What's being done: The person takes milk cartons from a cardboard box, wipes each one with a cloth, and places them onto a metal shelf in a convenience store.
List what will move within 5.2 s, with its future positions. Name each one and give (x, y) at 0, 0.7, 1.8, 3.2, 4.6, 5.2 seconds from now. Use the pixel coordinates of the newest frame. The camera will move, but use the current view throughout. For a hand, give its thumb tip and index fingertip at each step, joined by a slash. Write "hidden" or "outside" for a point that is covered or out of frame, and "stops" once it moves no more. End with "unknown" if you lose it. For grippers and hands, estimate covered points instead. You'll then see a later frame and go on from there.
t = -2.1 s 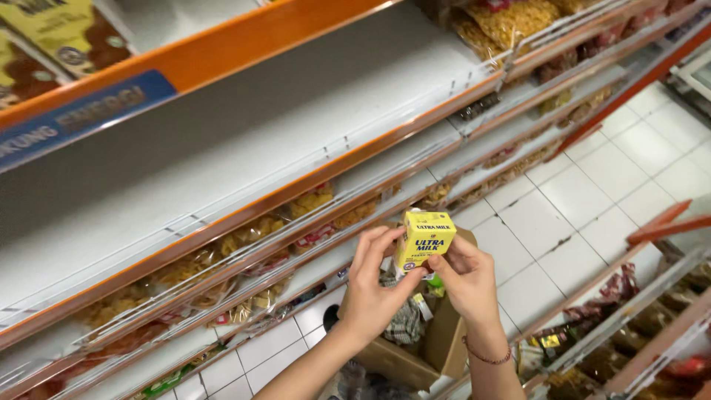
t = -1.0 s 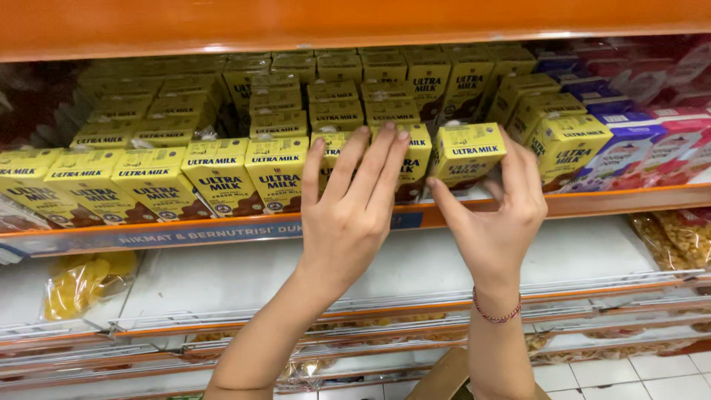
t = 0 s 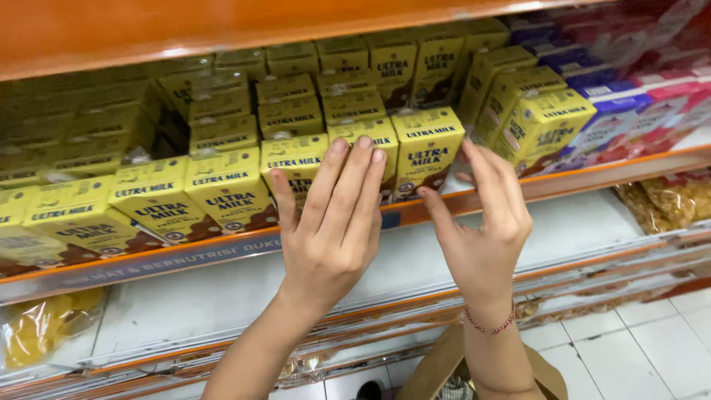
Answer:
beige cloth: hidden hidden hidden (470, 381) outside (629, 393)
left hand: (364, 185)/(375, 149) (520, 355)/(531, 324) (498, 342)/(491, 326) (472, 398)/(469, 398) outside/(621, 385) outside
right hand: (426, 187)/(465, 143) (574, 363)/(589, 347) (522, 392)/(527, 382) outside outside/(588, 390) outside/(597, 381)

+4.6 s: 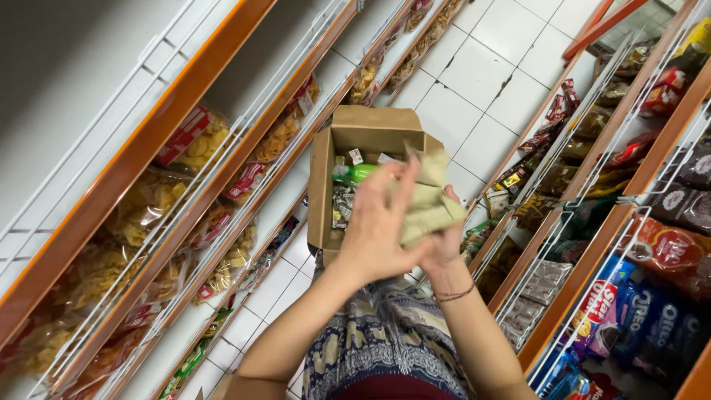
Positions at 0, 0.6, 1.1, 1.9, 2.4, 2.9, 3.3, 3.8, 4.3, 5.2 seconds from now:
yellow Ultra Milk carton: hidden (428, 201) (447, 212) (418, 235) (407, 224) (449, 211) (463, 203) (447, 190) (479, 206) (460, 247)
beige cloth: (425, 200) (409, 173) (367, 169) (410, 196) (412, 168) (418, 180) (372, 201) (447, 224) (414, 233) (405, 177)
black and white checked cloth: (343, 204) (343, 204) (343, 204) (343, 204) (343, 204) (343, 204) (343, 204) (343, 204) (343, 204) (380, 213)
left hand: (428, 239)/(414, 165) (406, 217)/(416, 185) (405, 242)/(359, 171) (406, 239)/(407, 207) (400, 233)/(400, 175) (416, 220)/(420, 188) (365, 232)/(372, 202) (433, 255)/(456, 244) (415, 225)/(423, 193) (394, 210)/(382, 197)
right hand: (451, 192)/(418, 176) (447, 194)/(408, 170) (472, 197)/(433, 163) (410, 220)/(406, 193) (424, 225)/(417, 184) (449, 214)/(433, 170) (492, 197)/(440, 153) (475, 212)/(433, 167) (436, 210)/(517, 181) (449, 250)/(461, 236)

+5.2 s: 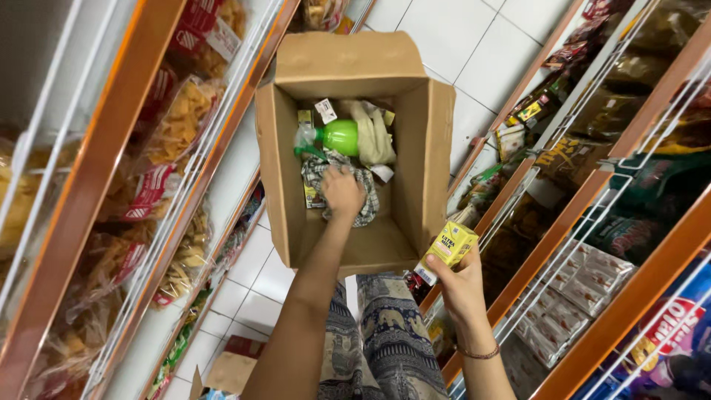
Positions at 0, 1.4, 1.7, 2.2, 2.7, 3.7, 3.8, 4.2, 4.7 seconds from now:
yellow Ultra Milk carton: (447, 251) (424, 227) (429, 241) (440, 272) (459, 321) (356, 295) (376, 276) (385, 366) (415, 277)
black and white checked cloth: (342, 189) outside outside hidden (345, 365) (287, 359) (306, 352) (311, 256) (314, 184)
left hand: (362, 180)/(344, 163) outside/(415, 395) outside outside/(317, 366) (369, 373)/(362, 328) (248, 342)/(259, 276) (278, 366)/(274, 304) (331, 314)/(315, 286) (328, 184)/(277, 174)
right hand: (431, 258)/(448, 233) (450, 287)/(422, 246) (436, 309)/(402, 260) (408, 303)/(392, 252) (454, 348)/(451, 286) (380, 336)/(333, 288) (396, 318)/(349, 272) (311, 372)/(427, 326) (371, 279)/(452, 261)

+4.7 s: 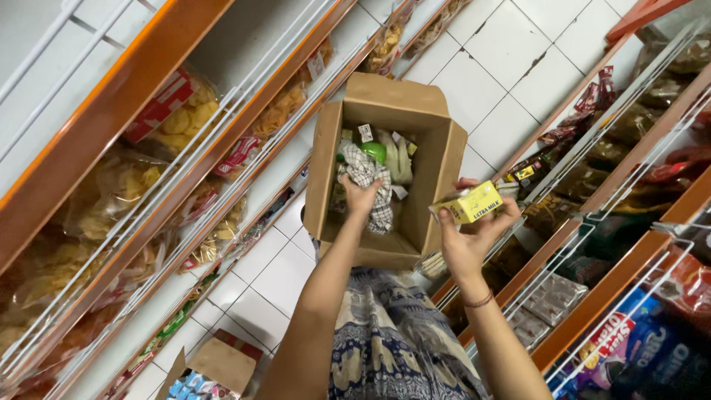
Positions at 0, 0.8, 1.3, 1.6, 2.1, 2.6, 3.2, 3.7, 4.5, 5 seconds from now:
yellow Ultra Milk carton: (468, 206) (391, 199) outside hidden hidden hidden hidden hidden hidden hidden
black and white checked cloth: (368, 181) (382, 227) stops
left hand: (383, 178)/(343, 168) (369, 273)/(340, 204) unknown
right hand: (438, 208)/(492, 195) (391, 233)/(439, 163) unknown

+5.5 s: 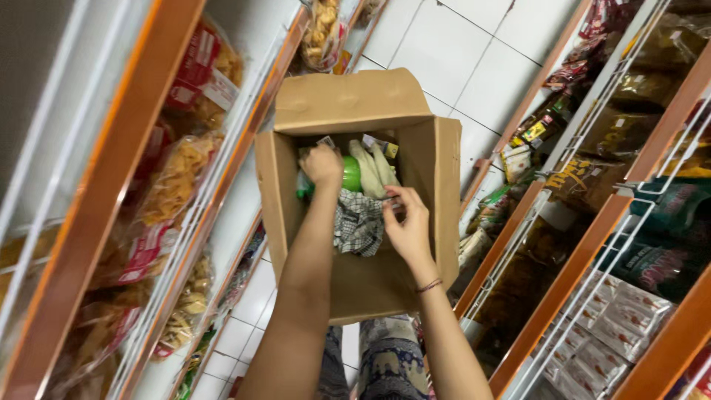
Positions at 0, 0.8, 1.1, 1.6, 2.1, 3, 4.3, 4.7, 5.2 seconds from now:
yellow Ultra Milk carton: (325, 146) (355, 266) outside hidden hidden hidden hidden hidden hidden
left hand: (336, 149)/(324, 154) (387, 269)/(382, 248) outside/(294, 399) outside unknown
right hand: (386, 203)/(386, 189) (390, 206)/(379, 211) (359, 328)/(347, 293) outside unknown

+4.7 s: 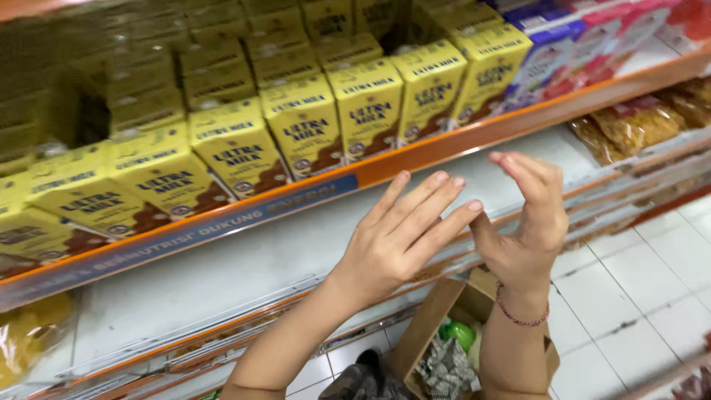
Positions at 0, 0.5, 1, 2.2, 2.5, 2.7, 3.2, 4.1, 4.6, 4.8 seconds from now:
yellow Ultra Milk carton: hidden hidden hidden (500, 306) (525, 297) (552, 286) (611, 292) (573, 93) (514, 62) (500, 59)
left hand: (446, 230)/(472, 201) (503, 302)/(527, 280) (489, 310)/(501, 294) (494, 306)/(505, 295) (526, 308)/(527, 284) (568, 298)/(555, 272) (597, 303)/(601, 269) (467, 120)/(491, 65) (437, 104)/(441, 39) (438, 102)/(447, 38)
right hand: (469, 195)/(501, 159) (541, 304)/(558, 289) (550, 322)/(559, 313) (522, 317)/(526, 307) (540, 317)/(552, 300) (543, 312)/(561, 297) (579, 320)/(586, 301) (519, 132)/(588, 78) (467, 109)/(534, 52) (458, 105)/(529, 49)

